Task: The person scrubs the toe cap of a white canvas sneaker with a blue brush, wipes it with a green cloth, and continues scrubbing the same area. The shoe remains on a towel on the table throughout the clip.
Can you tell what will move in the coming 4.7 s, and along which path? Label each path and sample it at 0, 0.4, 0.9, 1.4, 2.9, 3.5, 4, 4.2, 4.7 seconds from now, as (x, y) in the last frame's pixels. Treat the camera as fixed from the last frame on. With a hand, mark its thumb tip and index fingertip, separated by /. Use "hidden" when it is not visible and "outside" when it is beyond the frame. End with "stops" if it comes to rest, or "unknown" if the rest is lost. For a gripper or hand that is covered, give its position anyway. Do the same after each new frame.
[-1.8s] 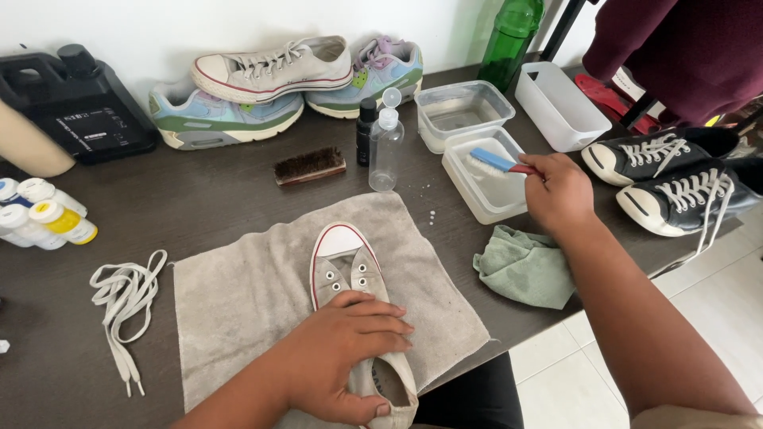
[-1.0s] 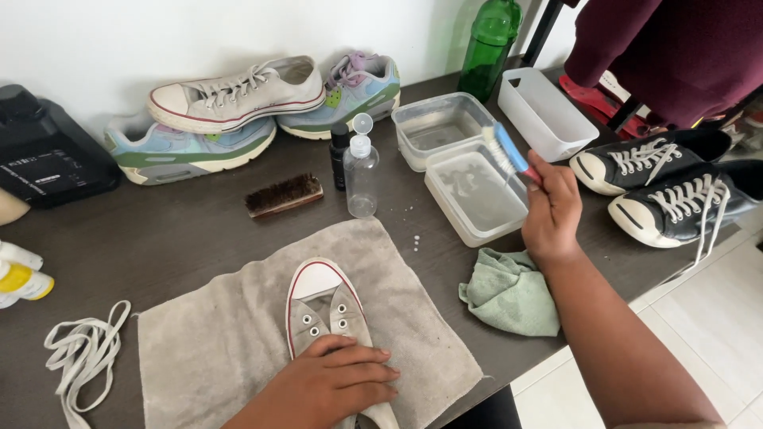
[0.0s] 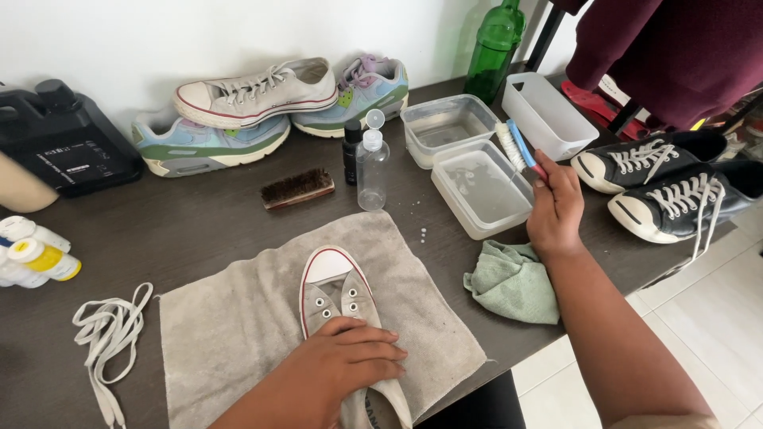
left hand: (369, 405)/(402, 377) (366, 406)/(401, 378) (374, 418)/(402, 378) outside/(402, 379) stops

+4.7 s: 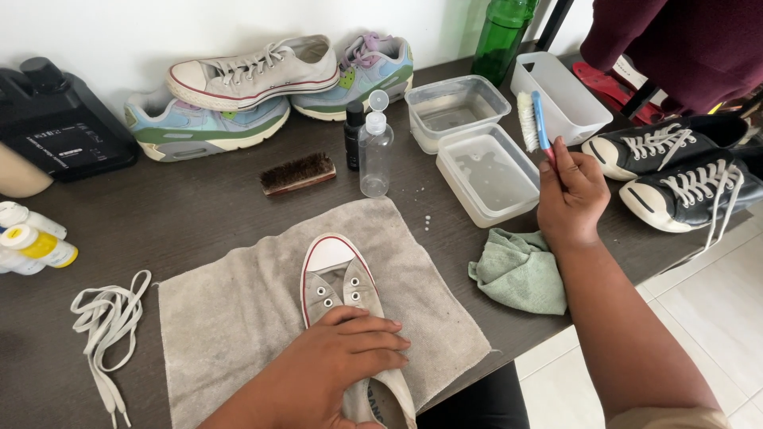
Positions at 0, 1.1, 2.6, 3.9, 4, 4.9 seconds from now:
blue brush with white bristles and red handle: (539, 127) (538, 130) (519, 136) (530, 130) stops
right hand: (547, 163)/(560, 141) (548, 160)/(556, 140) (539, 161)/(541, 144) (549, 161)/(549, 139) stops

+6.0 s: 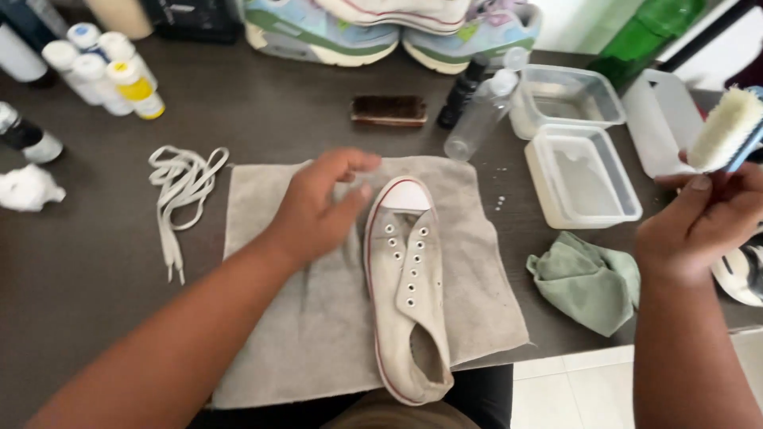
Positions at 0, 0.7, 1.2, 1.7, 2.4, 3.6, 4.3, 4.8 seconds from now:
blue brush with white bristles and red handle: (733, 137) (421, 179) (416, 190) (413, 197) (411, 198) (420, 207) (414, 208) (405, 220)
left hand: (365, 188)/(374, 166) (376, 229)/(387, 178) (389, 238)/(395, 172) (390, 241)/(396, 175) (389, 238)/(397, 173) (404, 253)/(414, 191) (402, 255)/(413, 195) (402, 255)/(409, 198)
right hand: (705, 183)/(716, 168) (427, 160)/(457, 161) (424, 153)/(444, 165) (424, 158)/(441, 171) (422, 159)/(440, 174) (439, 169)/(456, 183) (437, 170)/(452, 188) (417, 179)/(438, 195)

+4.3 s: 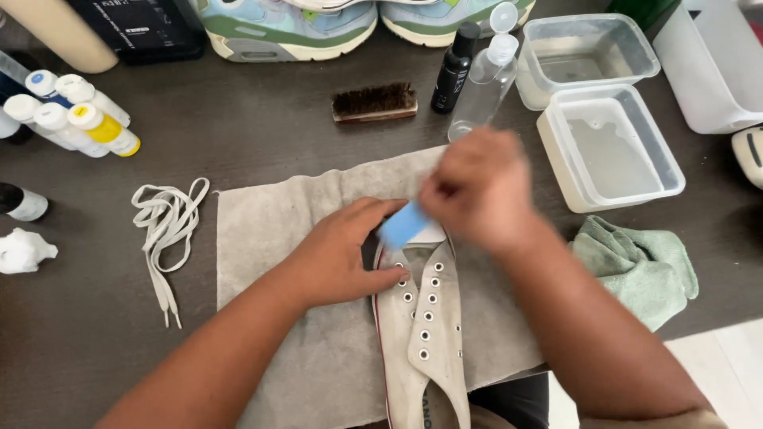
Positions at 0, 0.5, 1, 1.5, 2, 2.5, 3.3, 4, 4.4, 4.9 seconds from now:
blue brush with white bristles and red handle: (409, 220) (399, 237) (420, 209) (392, 246) (422, 205) (387, 247) (428, 200) (425, 194) (413, 204) (388, 241)
left hand: (402, 274)/(408, 204) (402, 274)/(404, 208) (405, 276)/(404, 205) (399, 278)/(402, 210) (402, 276)/(404, 202) (398, 277)/(401, 209) (397, 279)/(396, 189) (399, 276)/(397, 187) (400, 276)/(399, 184) (400, 279)/(397, 190)
right hand: (429, 174)/(448, 193) (407, 190)/(433, 205) (437, 167)/(458, 183) (399, 195)/(425, 210) (437, 164)/(457, 178) (389, 199)/(417, 217) (441, 161)/(462, 173) (443, 155)/(464, 168) (432, 164)/(450, 177) (400, 194)/(424, 210)

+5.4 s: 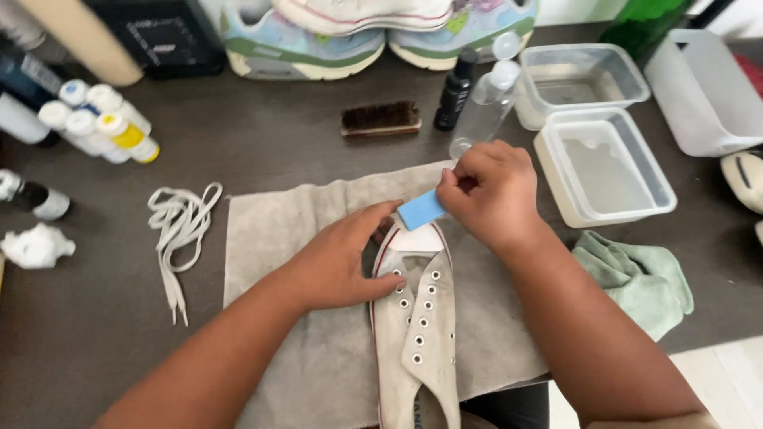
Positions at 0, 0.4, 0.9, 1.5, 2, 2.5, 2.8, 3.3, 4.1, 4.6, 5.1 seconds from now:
blue brush with white bristles and red handle: (427, 207) (415, 224) (397, 259) (415, 244) (416, 254) (434, 227) (439, 224) (417, 277) (425, 255) (438, 235) (405, 261)
left hand: (399, 283)/(401, 202) (400, 283)/(405, 200) (399, 290)/(400, 202) (395, 289)/(403, 209) (393, 288)/(405, 213) (394, 290)/(406, 220) (398, 294)/(409, 219) (395, 300)/(408, 220) stops
right hand: (449, 173)/(467, 188) (437, 184)/(453, 198) (401, 217)/(425, 229) (426, 202)/(446, 219) (423, 209)/(445, 223) (446, 191)/(465, 202) (451, 189)/(471, 198) (413, 230)/(438, 242) (427, 211)/(450, 225) (450, 196)/(469, 207) (414, 215)/(436, 229)

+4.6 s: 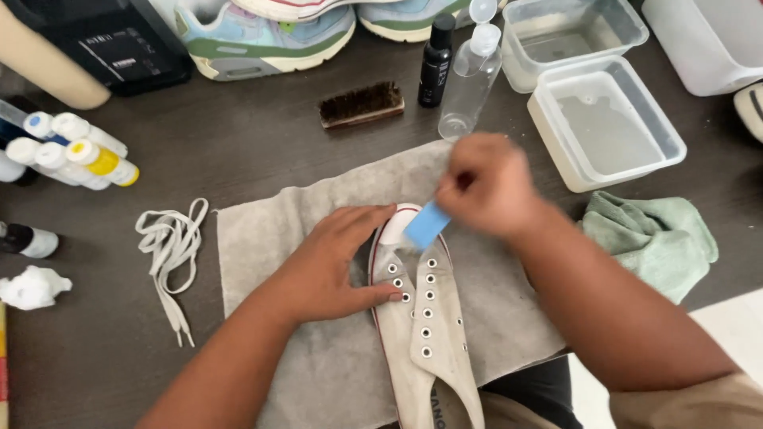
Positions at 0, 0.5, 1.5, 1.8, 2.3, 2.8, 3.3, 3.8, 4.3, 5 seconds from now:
blue brush with white bristles and red handle: (432, 220) (401, 253) (387, 247) (386, 257) (408, 210) (382, 255) (409, 206) (380, 255) (412, 207) (402, 216)
right hand: (439, 178)/(460, 187) (403, 204)/(428, 215) (399, 201)/(423, 213) (395, 207)/(421, 222) (424, 173)/(448, 181) (387, 208)/(413, 216) (432, 165)/(450, 177) (386, 208)/(411, 217) (430, 170)/(445, 177) (417, 179)/(434, 185)

